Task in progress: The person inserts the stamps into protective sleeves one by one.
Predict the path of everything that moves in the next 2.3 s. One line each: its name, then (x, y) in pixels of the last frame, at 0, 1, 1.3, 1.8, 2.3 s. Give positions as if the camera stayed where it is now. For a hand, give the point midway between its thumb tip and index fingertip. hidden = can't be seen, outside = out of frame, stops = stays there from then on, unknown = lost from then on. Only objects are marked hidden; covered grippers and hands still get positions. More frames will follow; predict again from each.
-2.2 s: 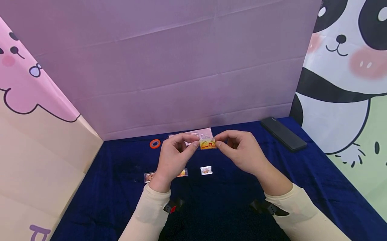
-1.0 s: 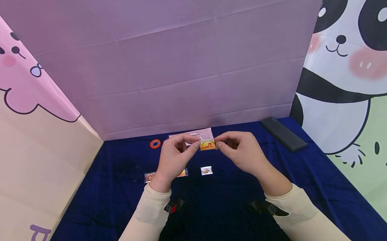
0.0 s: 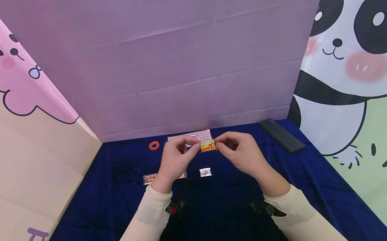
yellow-orange stamp: (208, 146) (224, 157) (227, 162) (228, 167) (231, 171)
clear plastic stamp sleeve: (207, 146) (224, 157) (227, 162) (228, 167) (232, 171)
left hand: (207, 143) (224, 152) (227, 157) (229, 162) (232, 166)
right hand: (222, 143) (236, 133) (243, 130) (252, 131) (255, 135)

